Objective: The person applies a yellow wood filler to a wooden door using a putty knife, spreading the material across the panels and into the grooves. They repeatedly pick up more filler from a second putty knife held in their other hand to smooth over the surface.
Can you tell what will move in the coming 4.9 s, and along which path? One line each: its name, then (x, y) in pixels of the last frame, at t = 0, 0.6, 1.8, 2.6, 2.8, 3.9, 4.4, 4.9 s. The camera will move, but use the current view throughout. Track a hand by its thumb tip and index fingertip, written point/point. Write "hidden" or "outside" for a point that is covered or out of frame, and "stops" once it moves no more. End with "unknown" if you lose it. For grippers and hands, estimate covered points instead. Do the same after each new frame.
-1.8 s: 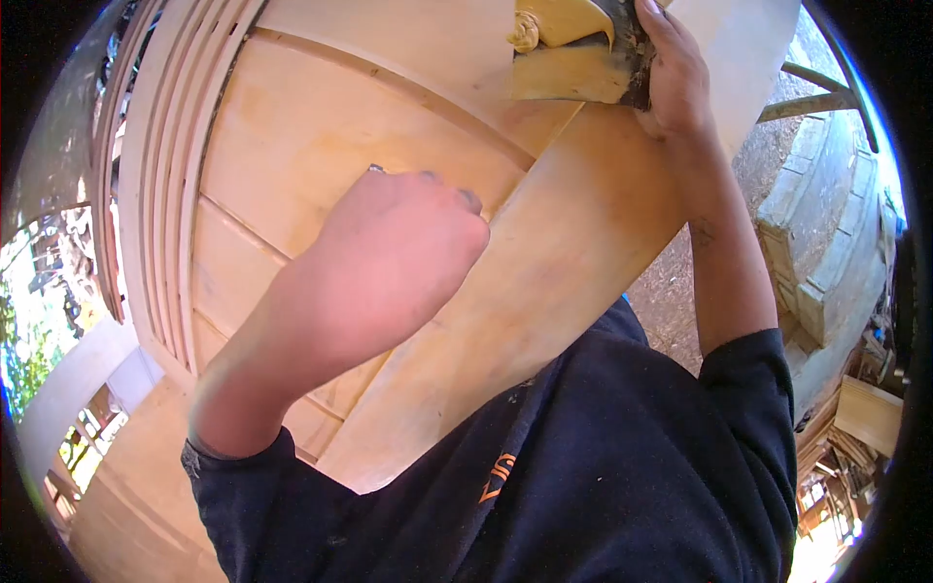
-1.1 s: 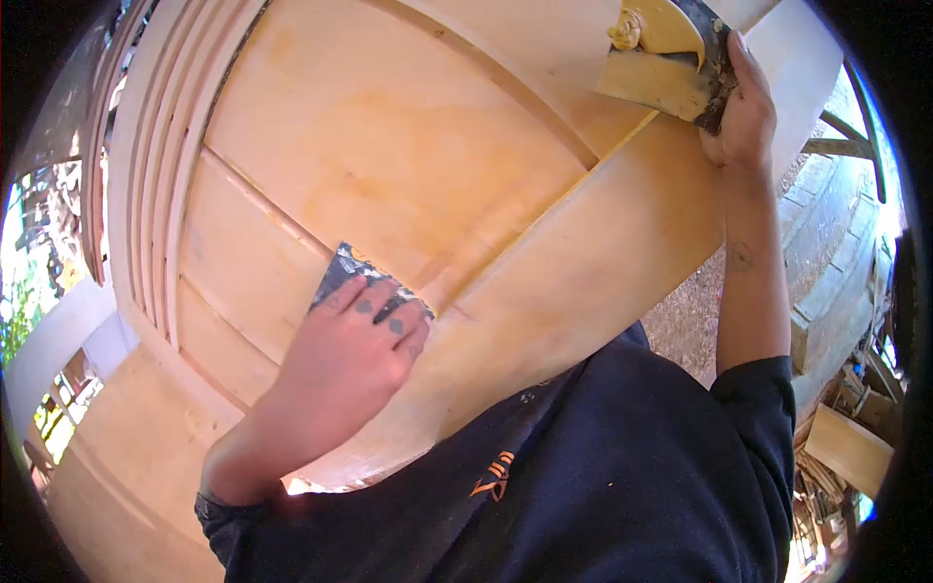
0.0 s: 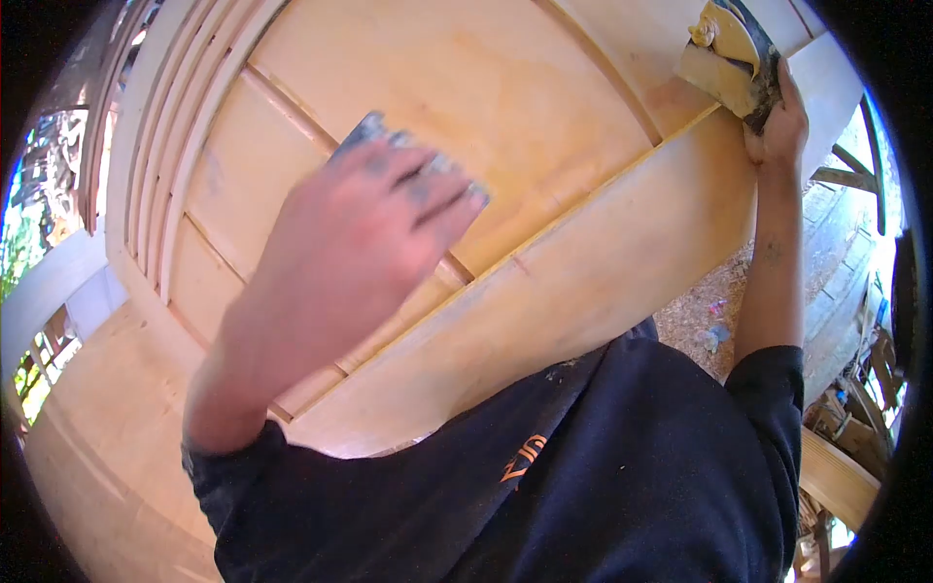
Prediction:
small black putty scraper: (397, 168) (385, 182) (393, 211) (426, 187) (455, 175) (621, 496) (582, 305) (612, 394)
wide scraper with yellow filler: (732, 58) (729, 63) (728, 62) (725, 65) (726, 66) (711, 246) (744, 321) (719, 260)
left hand: (425, 238)/(464, 205) (367, 221)/(425, 200) (401, 253)/(434, 240) (446, 269)/(461, 253) (464, 262)/(482, 243) (582, 501)/(625, 539) (522, 335)/(613, 323) (560, 399)/(621, 380)
right hand: (780, 65)/(755, 46) (780, 66)/(757, 47) (780, 65)/(755, 46) (780, 70)/(758, 50) (780, 65)/(757, 45) (809, 239)/(766, 207) (835, 306)/(797, 277) (801, 265)/(768, 237)

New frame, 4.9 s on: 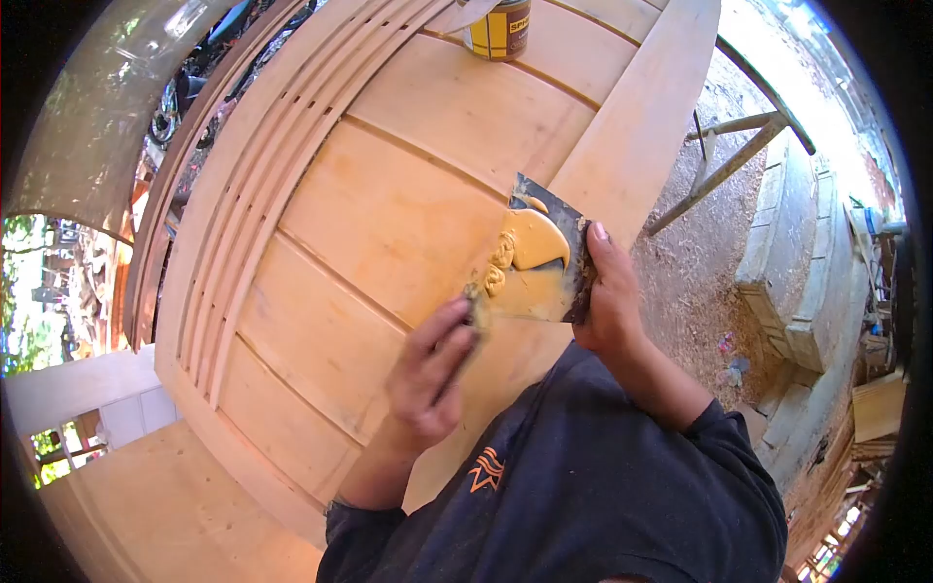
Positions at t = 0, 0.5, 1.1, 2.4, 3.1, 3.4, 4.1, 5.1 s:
small black putty scraper: (465, 332) (367, 204) (456, 194) (388, 318) (424, 252) (464, 225) (478, 223) (493, 192)
wide scraper with yellow filler: (535, 255) (590, 204) (588, 173) (602, 169) (604, 169) (610, 175) (613, 181) (596, 179)
left hand: (446, 349)/(447, 310) (353, 220)/(374, 191) (447, 220)/(473, 211) (409, 350)/(414, 338) (407, 261)/(429, 241) (449, 230)/(466, 218) (461, 230)/(479, 224) (505, 214)/(513, 206)
right hand: (600, 222)/(566, 224) (634, 184)/(611, 177) (630, 154)/(608, 148) (633, 155)/(616, 151) (634, 156)/(615, 150) (641, 160)/(620, 156) (645, 165)/(628, 159) (647, 170)/(626, 161)

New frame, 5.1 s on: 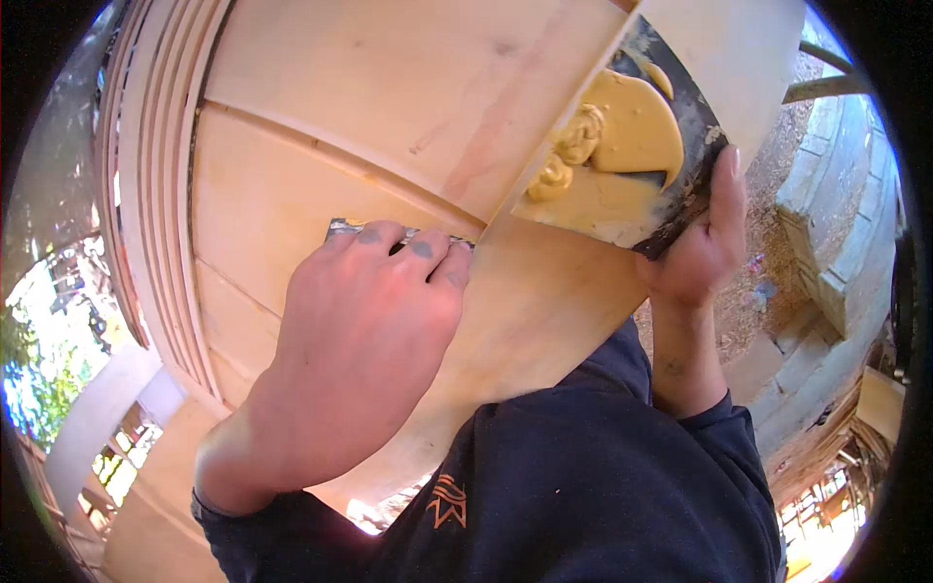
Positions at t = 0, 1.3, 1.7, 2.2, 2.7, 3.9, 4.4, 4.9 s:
small black putty scraper: (394, 240) (360, 256) (344, 302) (327, 359) (342, 365) (317, 377) (328, 398) (289, 382)
wide scraper with yellow filler: (624, 146) (624, 144) (644, 144) (673, 137) (711, 116) (741, 133) (722, 141) (708, 130)
left hand: (416, 298)/(441, 254) (398, 327)/(422, 293) (373, 370)/(389, 338) (353, 416)/(362, 389) (369, 422)/(377, 396) (289, 390)/(289, 354) (295, 411)/(302, 368) (292, 383)/(277, 335)
right hand: (728, 158)/(689, 120) (724, 158)/(693, 122) (714, 161)/(711, 127) (739, 156)/(711, 117) (760, 129)/(730, 89) (778, 144)/(732, 99) (769, 144)/(720, 95) (766, 138)/(732, 98)

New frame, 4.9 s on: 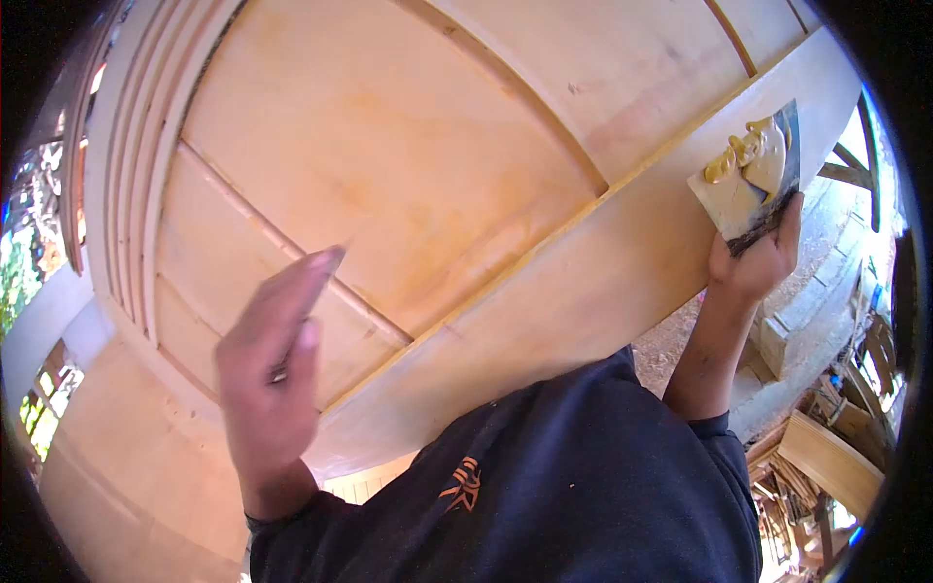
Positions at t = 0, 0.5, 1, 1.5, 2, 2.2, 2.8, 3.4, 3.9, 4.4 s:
small black putty scraper: (302, 321) (498, 328) (415, 332) (406, 349) (338, 312) (213, 205) (166, 316) (423, 489) (412, 504) (180, 338)
wide scraper with yellow filler: (751, 175) (742, 163) (741, 165) (740, 162) (738, 161) (733, 154) (654, 194) (577, 397) (588, 418) (556, 255)
left hand: (304, 323)/(299, 252) (443, 339)/(488, 284) (388, 341)/(412, 288) (372, 346)/(389, 293) (343, 327)/(343, 280) (208, 217)/(200, 184) (144, 357)/(114, 274) (432, 495)/(456, 526) (433, 526)/(476, 513) (188, 357)/(165, 311)
right hand: (796, 197)/(775, 159) (794, 196)/(772, 156) (793, 199)/(776, 164) (792, 192)/(769, 155) (786, 193)/(768, 157) (783, 193)/(765, 160) (742, 195)/(696, 158) (728, 367)/(660, 347) (717, 413)/(662, 397) (690, 217)/(627, 206)

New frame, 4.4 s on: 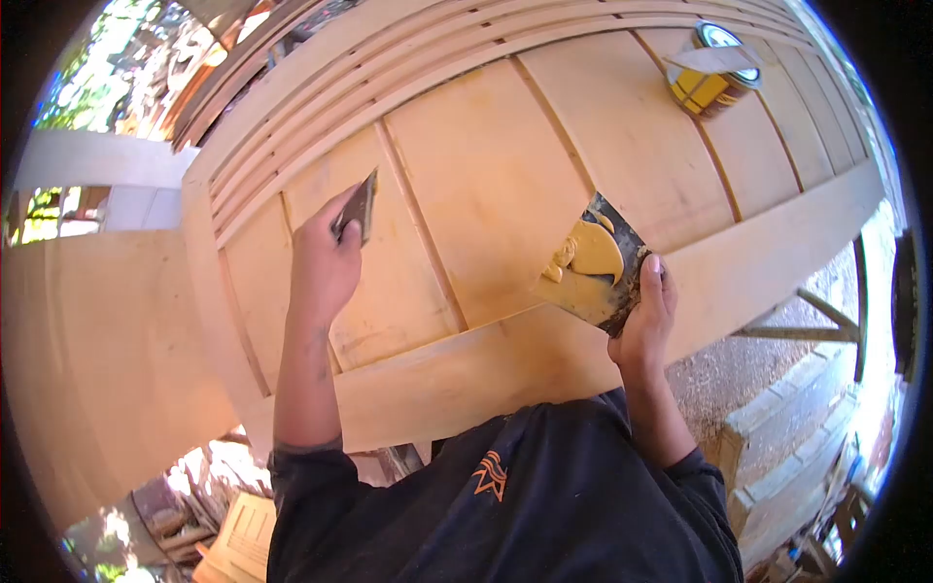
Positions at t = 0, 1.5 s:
small black putty scraper: (357, 208) (383, 92)
wide scraper with yellow filler: (592, 265) (573, 172)
left hand: (356, 221)/(359, 189) (377, 97)/(380, 82)
right hand: (656, 255)/(629, 250) (622, 146)/(597, 154)

